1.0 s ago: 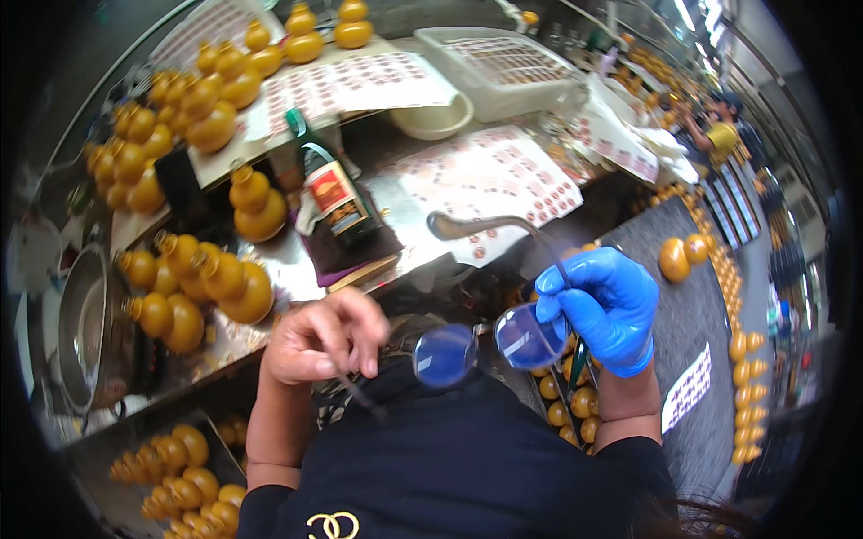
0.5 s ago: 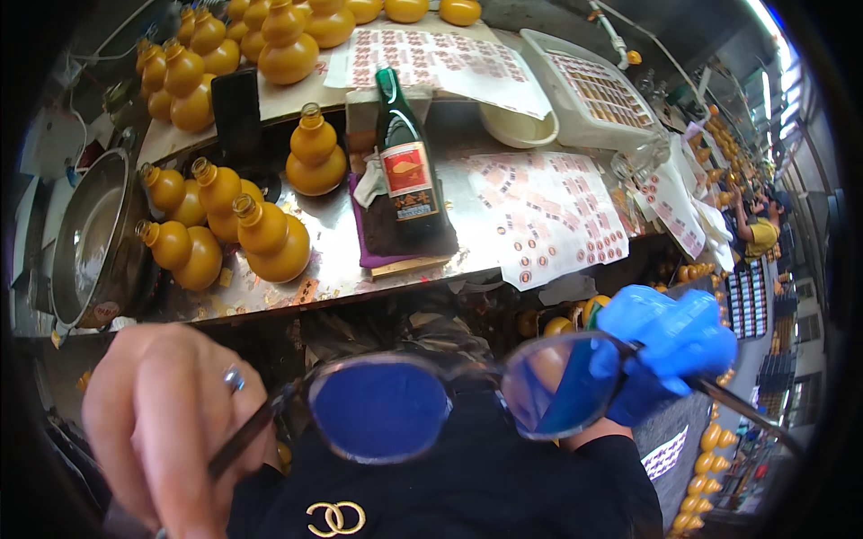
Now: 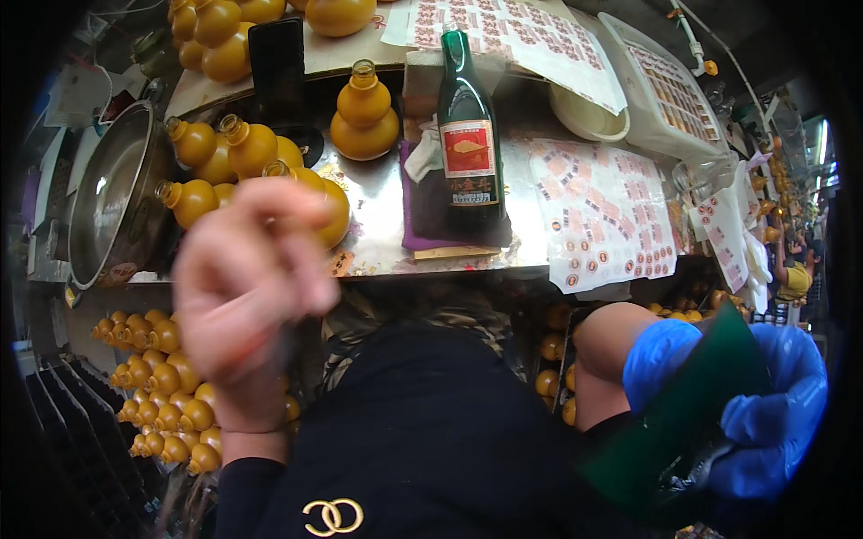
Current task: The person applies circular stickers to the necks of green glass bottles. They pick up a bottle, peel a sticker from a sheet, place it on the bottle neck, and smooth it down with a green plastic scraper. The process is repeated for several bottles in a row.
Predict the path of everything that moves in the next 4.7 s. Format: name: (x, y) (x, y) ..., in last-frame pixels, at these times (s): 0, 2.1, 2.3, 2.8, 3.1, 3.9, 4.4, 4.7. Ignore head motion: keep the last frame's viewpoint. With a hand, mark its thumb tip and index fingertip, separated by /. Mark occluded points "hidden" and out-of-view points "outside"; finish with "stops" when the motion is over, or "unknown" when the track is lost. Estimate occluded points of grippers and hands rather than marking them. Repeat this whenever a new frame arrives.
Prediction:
green plastic scraper: (681, 411) (577, 234) (578, 224) (585, 169) (517, 135) (522, 152) stops
round medal sticker with red ribbon: hidden (539, 173) (532, 157) (504, 106) (455, 93) stops
left hand: (265, 283)/(277, 275) (458, 227)/(430, 137) (460, 227)/(425, 141) (437, 123)/(422, 113) (464, 93)/(439, 88) (459, 92)/(442, 90) stops
right hand: (739, 488)/(746, 469) (550, 172)/(551, 172) (546, 154)/(546, 156) (519, 93)/(511, 99) (473, 73)/(470, 74) (494, 111)/(464, 71) (493, 114)/(464, 74) (509, 85)/(492, 68)

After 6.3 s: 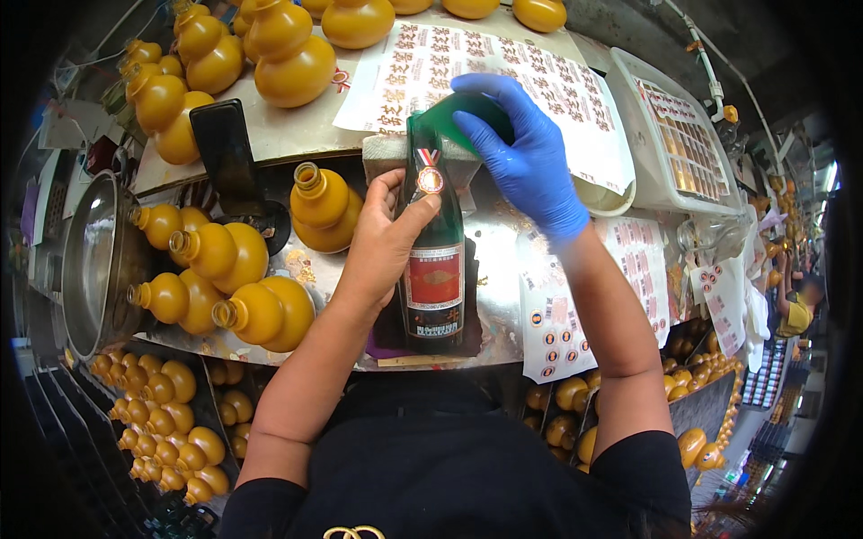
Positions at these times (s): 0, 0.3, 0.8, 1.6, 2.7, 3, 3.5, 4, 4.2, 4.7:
green plastic scraper: (461, 121) (497, 113) (514, 188) (504, 191) (437, 126) (463, 194) (503, 170) (450, 140) (450, 147) (431, 239)
left hand: (432, 196)/(417, 175) (414, 166)/(421, 172) (415, 150)/(419, 173) (410, 149)/(416, 171) (441, 193)/(409, 170) (393, 195)/(418, 189) (440, 195)/(424, 185) (443, 211)/(419, 182) (444, 210)/(422, 182) (367, 197)/(402, 188)
right hand: (464, 121)/(465, 92) (505, 90)/(502, 73) (522, 171)/(521, 146) (512, 174)/(511, 149) (440, 125)/(430, 97) (455, 197)/(443, 179) (510, 166)/(509, 140) (451, 145)/(461, 117) (451, 145)/(450, 118) (451, 243)/(433, 237)

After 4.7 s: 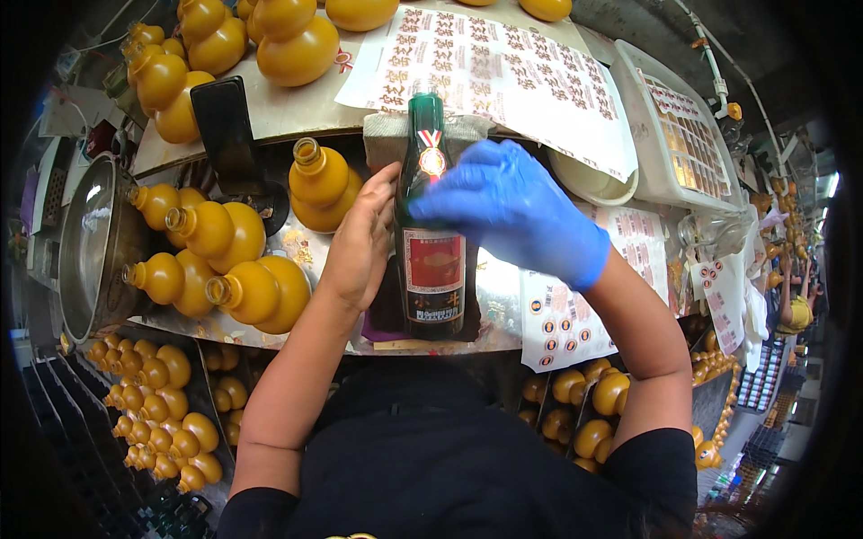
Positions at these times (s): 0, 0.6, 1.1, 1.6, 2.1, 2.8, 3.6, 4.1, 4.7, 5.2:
green glass bottle with red label: (433, 226) (427, 225) (473, 324) (672, 429) (688, 483) hidden hidden hidden hidden (682, 502)
green glass bottle with red label: hidden hidden hidden hidden hidden hidden (167, 503) (154, 535) (171, 498) (384, 277)
green plastic scraper: (431, 216) (445, 215) (484, 301) (694, 505) hidden hidden hidden hidden (328, 499) (429, 436)
round medal sticker with red ribbon: (431, 160) (426, 162) (611, 350) (700, 481) hidden hidden hidden hidden hidden hidden
left hand: (368, 175)/(403, 169) (386, 130)/(436, 152) (373, 188)/(393, 199) (485, 368)/(529, 292) (426, 429)/(454, 389) (348, 430)/(360, 388) (144, 496)/(148, 508) unknown
right hand: (451, 221)/(433, 213) (458, 217)/(452, 192) (451, 252)/(485, 192) (741, 473)/(751, 459) (719, 495)/(720, 496) (536, 450)/(544, 402) (245, 280)/(255, 233) (307, 340)/(301, 319) (263, 502)/(227, 432) (379, 382)/(389, 323)

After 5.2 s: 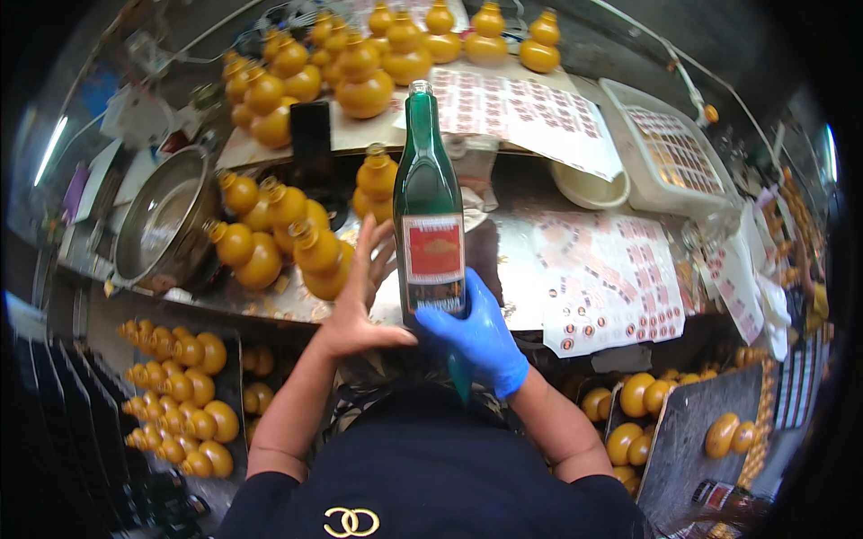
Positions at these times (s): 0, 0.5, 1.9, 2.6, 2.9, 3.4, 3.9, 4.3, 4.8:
green glass bottle with red label: (430, 216) (450, 205) (426, 222) (445, 206) (450, 204) (449, 204) (457, 198) stops
green plastic scraper: (460, 377) (510, 342) hidden (635, 243) (631, 267) (616, 256) (622, 265) (608, 317) (608, 297)
strip of medal stickers: hidden hidden (635, 121) (647, 164) (640, 184) (634, 187) (635, 189) (626, 214) (581, 257)
round medal sticker with red ribbon: hidden hidden hidden hidden hidden hidden hidden (589, 243) (553, 287)
left hand: (406, 319)/(370, 214) (439, 276)/(415, 207) (429, 300)/(390, 245) (436, 282)/(414, 223) (440, 279)/(420, 217) (442, 279)/(420, 217) (496, 316)/(485, 260) (597, 238)/(590, 244) (560, 280)/(557, 281)
right hand: (420, 311)/(429, 276) (507, 281)/(521, 260) (636, 135)/(642, 129) (641, 198)/(642, 196) (644, 219)/(641, 226) (615, 222)/(614, 224) (627, 221)/(622, 229) (622, 254)/(605, 256) (603, 239)/(591, 232)

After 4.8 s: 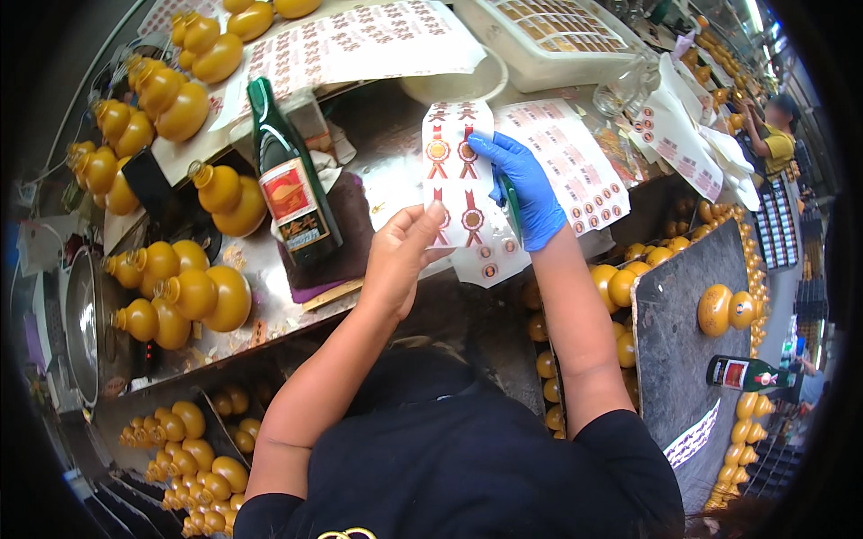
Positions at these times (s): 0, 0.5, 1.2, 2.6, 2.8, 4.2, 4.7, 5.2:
green glass bottle with red label: (289, 182) (289, 182) (289, 182) (289, 182) (289, 182) (307, 179) (300, 175) (307, 182)
green plastic scraper: (511, 206) (480, 221) (492, 232) outside (599, 55) (371, 97) (389, 106) (345, 101)
strip of medal stickers: (457, 172) (408, 203) (403, 199) outside (559, 20) outside stops
round medal sticker with red ribbon: (437, 220) (392, 245) (366, 229) (371, 154) (376, 140) (289, 142) (313, 146) (274, 143)
left hand: (439, 210)/(441, 210) (391, 230)/(394, 233) (357, 219)/(366, 217) (342, 131)/(347, 131) (332, 132)/(335, 132) (270, 140)/(272, 141) (277, 142)/(267, 115) (259, 142)/(270, 146)
right hand: (476, 142)/(462, 139) (431, 149)/(414, 143) (450, 157)/(436, 152) outside outside/(581, 8) (296, 130)/(307, 124) (327, 133)/(331, 130) (273, 123)/(284, 116)

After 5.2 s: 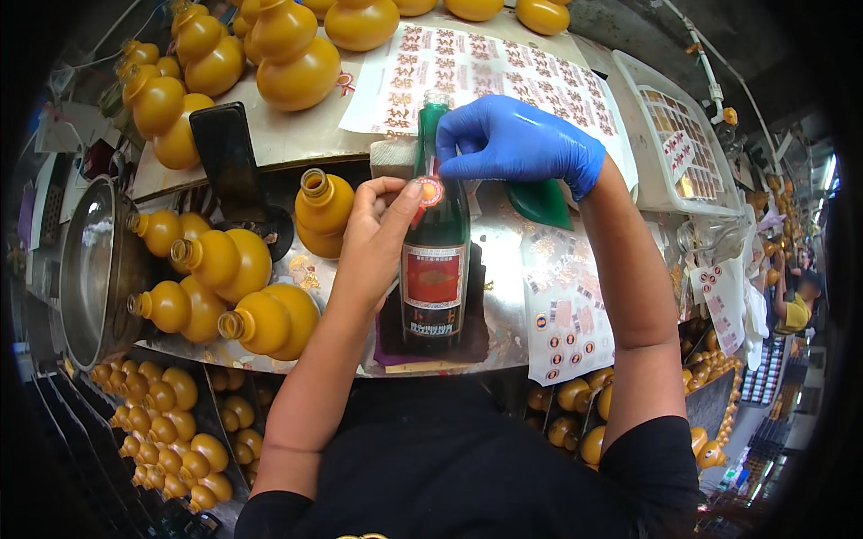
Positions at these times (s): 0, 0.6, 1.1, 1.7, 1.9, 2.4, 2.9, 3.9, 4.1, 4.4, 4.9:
green plastic scraper: (539, 202) (514, 270) (509, 275) (505, 271) (544, 246) (531, 184) (464, 101) (458, 114) (437, 127) (435, 222) (441, 234)
round medal sticker with red ribbon: (427, 191) (433, 185) (432, 182) (435, 178) (434, 178) (434, 177) (436, 176) (434, 178) (435, 177) (438, 172) (440, 179)
left hand: (411, 182)/(411, 182) (435, 194)/(423, 180) (428, 191)/(423, 179) (431, 189)/(424, 182) (431, 188)/(425, 181) (434, 190)/(425, 180) (436, 190)/(425, 181) (440, 197)/(424, 181) (444, 200)/(425, 179) (391, 195)/(417, 180) (388, 181)/(423, 177)
right hand: (445, 174)/(453, 165) (469, 205)/(451, 162) (464, 212)/(449, 166) (481, 185)/(471, 146) (556, 161)/(503, 180) (555, 153)/(524, 157) (468, 122)/(473, 90) (466, 121)/(461, 96) (444, 126)/(433, 106) (463, 216)/(430, 203) (477, 241)/(449, 230)

